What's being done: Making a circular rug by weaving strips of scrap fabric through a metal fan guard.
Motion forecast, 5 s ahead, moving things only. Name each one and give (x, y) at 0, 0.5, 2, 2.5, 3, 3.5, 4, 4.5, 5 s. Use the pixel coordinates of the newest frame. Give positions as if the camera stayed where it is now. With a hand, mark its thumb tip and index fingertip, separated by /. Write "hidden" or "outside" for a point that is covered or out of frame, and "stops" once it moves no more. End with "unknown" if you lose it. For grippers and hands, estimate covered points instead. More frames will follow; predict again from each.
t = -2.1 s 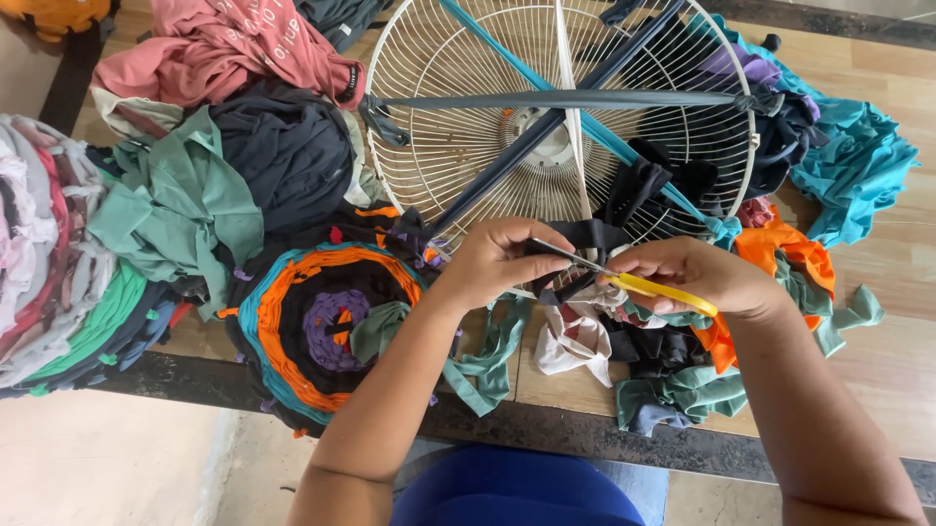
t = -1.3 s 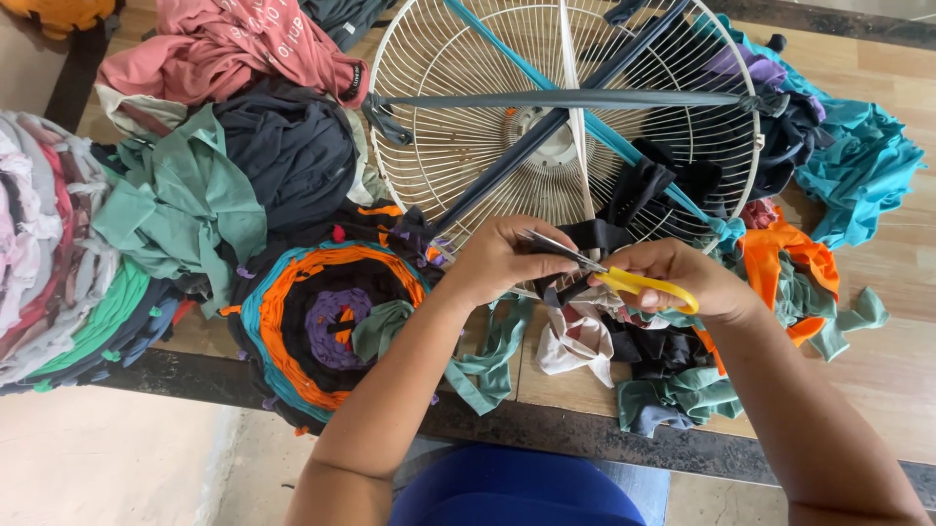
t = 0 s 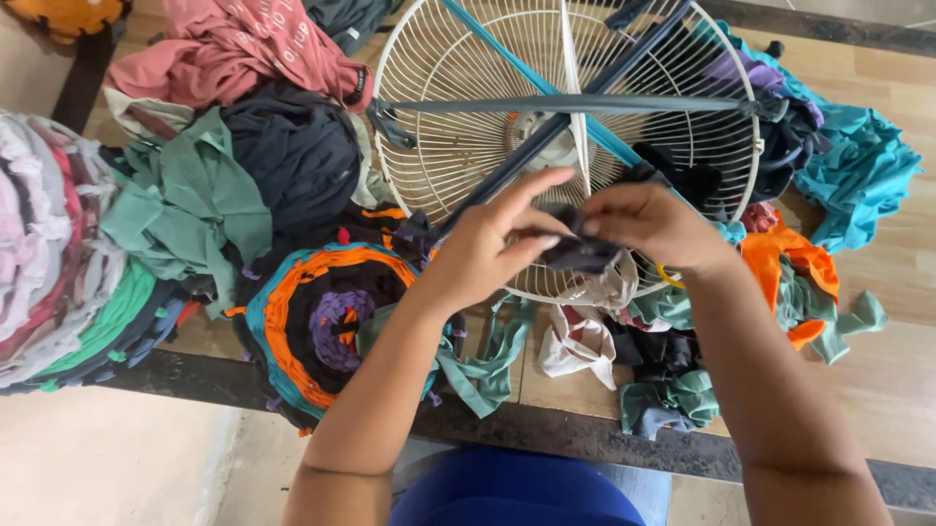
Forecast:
black fabric strip: (573, 243) (530, 238) (536, 268) (545, 261) (539, 286) (526, 267) (525, 260) (531, 279) (527, 276)
left hand: (556, 242)/(570, 173) (522, 245)/(514, 236) (508, 318)/(502, 311) (501, 298)/(504, 286) (522, 290)/(513, 282) (517, 296)/(519, 233) (513, 294)/(521, 260) (506, 286)/(511, 280) (503, 294)/(500, 286)
right hand: (594, 232)/(581, 226) (523, 266)/(508, 223) (557, 268)/(552, 261) (552, 270)/(558, 258) (526, 302)/(512, 295) (530, 286)/(538, 300) (535, 271)/(537, 275) (529, 296)/(530, 273) (531, 283)/(520, 281)

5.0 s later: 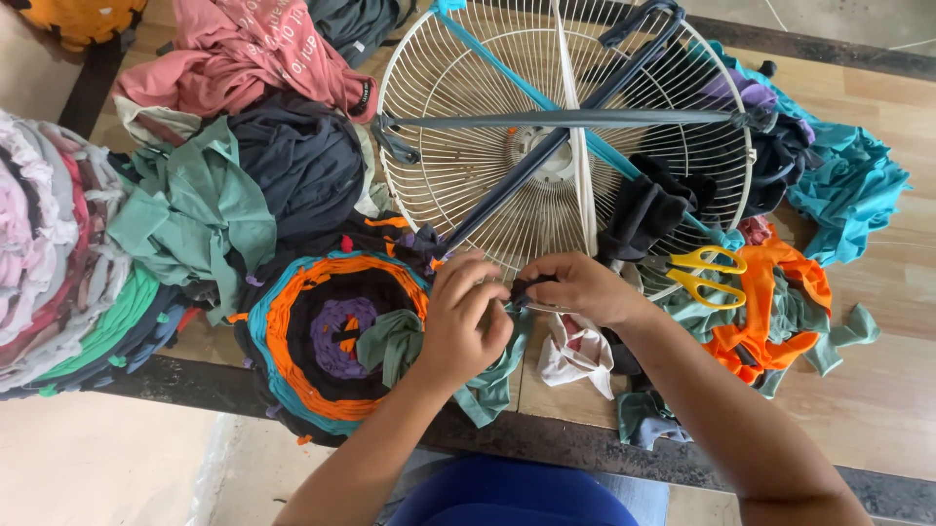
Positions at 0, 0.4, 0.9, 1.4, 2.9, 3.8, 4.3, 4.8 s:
black fabric strip: (526, 286) (520, 292) (515, 274) (552, 200) (720, 157) (597, 248) (565, 237) (556, 208)
left hand: (502, 303)/(500, 296) (517, 310)/(502, 304) (485, 344)/(474, 345) (620, 353)/(594, 296) (545, 282)/(570, 258) (594, 395)/(618, 375) (484, 254)/(490, 248) (553, 278)/(556, 280)
right hand: (529, 293)/(518, 291) (504, 268)/(521, 274) (510, 212)/(533, 226) (635, 159)/(620, 140) (861, 215)/(845, 216) (594, 303)/(583, 286) (564, 311)/(559, 299) (552, 340)/(566, 336)

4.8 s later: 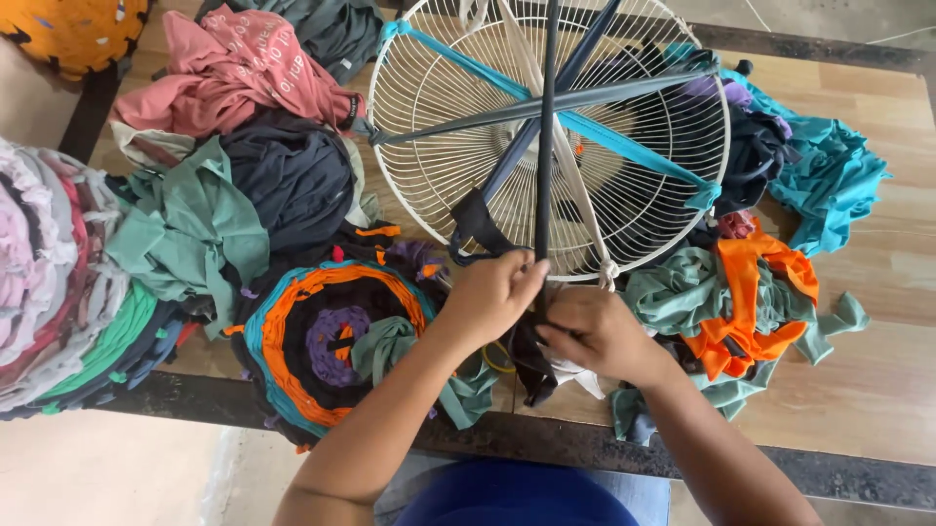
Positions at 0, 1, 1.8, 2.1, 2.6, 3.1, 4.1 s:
left hand: (542, 273)/(546, 276) (538, 279)/(542, 310) (539, 300)/(543, 308) (538, 295)/(545, 311) (540, 310)/(547, 323) (543, 291)/(547, 303) (533, 279)/(537, 284)
right hand: (542, 335)/(556, 330) (561, 342)/(570, 334) (551, 291)/(549, 272) (553, 284)/(542, 252) (562, 287)/(554, 255) (555, 297)/(541, 267) (551, 275)/(544, 271)

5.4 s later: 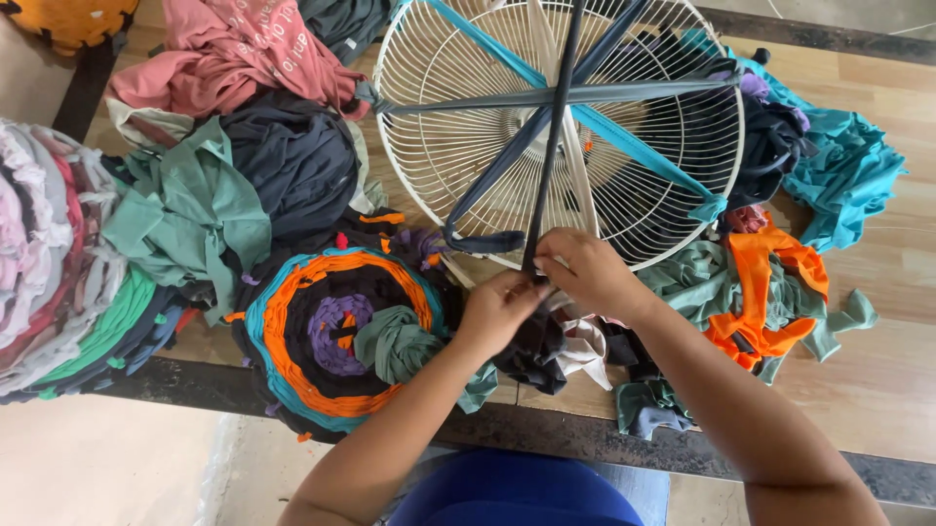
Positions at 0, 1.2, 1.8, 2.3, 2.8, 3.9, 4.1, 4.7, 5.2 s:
left hand: (550, 296)/(538, 293) (517, 277)/(513, 282) (530, 286)/(528, 269) (532, 283)/(533, 264) (524, 277)/(523, 275) (532, 275)/(527, 270) (536, 274)/(528, 265) (533, 295)/(537, 280) (531, 283)/(527, 276)
right hand: (538, 262)/(543, 260) (529, 273)/(528, 266) (535, 278)/(545, 257) (542, 280)/(555, 282) (536, 285)/(530, 281) (547, 305)/(544, 295) (548, 303)/(546, 282) (575, 274)/(545, 266) (544, 275)/(537, 269)

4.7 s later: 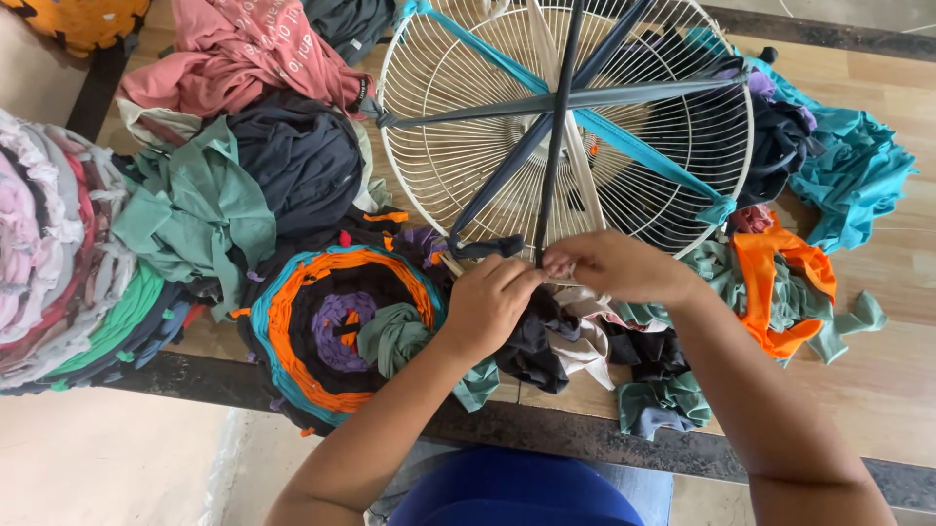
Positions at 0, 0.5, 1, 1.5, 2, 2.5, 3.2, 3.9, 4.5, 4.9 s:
black fabric strip: (547, 193) (542, 190) (544, 190) (547, 189) (545, 193) (544, 195) (586, 218) (572, 241) (549, 197) (559, 196)
left hand: (534, 291)/(538, 276) (532, 280)/(528, 272) (531, 280)/(526, 272) (532, 280)/(524, 276) (527, 286)/(521, 259) (533, 284)/(526, 269) (520, 290)/(514, 275) (521, 288)/(518, 274) (535, 247)/(522, 250) (553, 210)/(539, 210)
right hand: (576, 270)/(547, 263) (545, 272)/(538, 266) (542, 269)/(545, 273) (548, 269)/(548, 273) (546, 256)/(545, 251) (564, 282)/(564, 279) (788, 76)/(781, 56) (676, 146)/(661, 130) (546, 242)/(546, 234) (562, 252)/(554, 239)

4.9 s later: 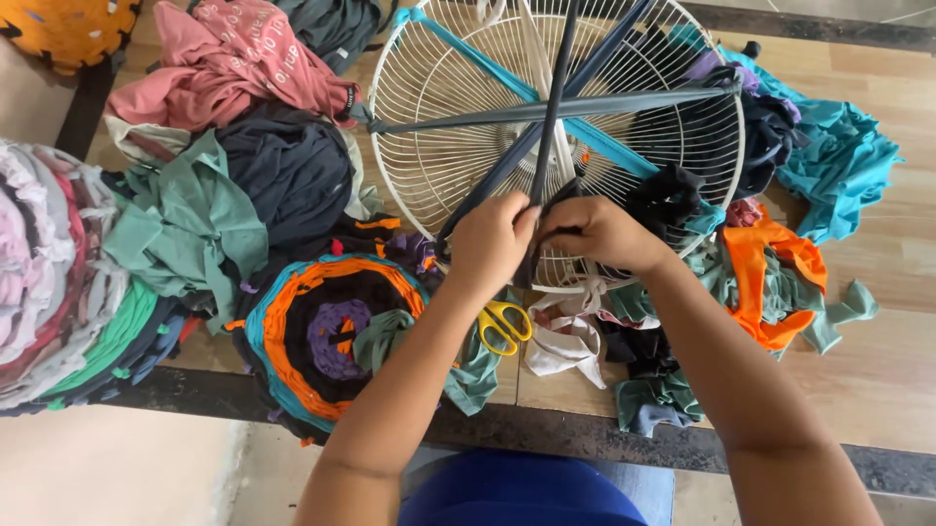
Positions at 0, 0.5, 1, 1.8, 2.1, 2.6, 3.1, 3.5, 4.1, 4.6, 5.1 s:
black fabric strip: (544, 197) (542, 204) (543, 208) (525, 198) (526, 211) (512, 211) (503, 195) (530, 195) (551, 178) (543, 174) (544, 212)
left hand: (539, 211)/(526, 212) (530, 272)/(517, 270) (533, 267)/(511, 261) (513, 272)/(498, 270) (513, 275)/(498, 266) (512, 288)/(506, 264) (477, 261)/(472, 242) (491, 267)/(491, 257) (508, 281)/(506, 272) (507, 274)/(508, 253) (522, 282)/(517, 275)
right hand: (550, 253)/(542, 240) (566, 179)/(565, 174) (572, 179)/(567, 179) (546, 226)/(556, 209) (517, 261)/(528, 256) (509, 253)/(513, 240) (490, 244)/(492, 231) (502, 246)/(502, 235) (498, 238)/(505, 236) (488, 224)/(490, 213) (530, 299)/(532, 287)

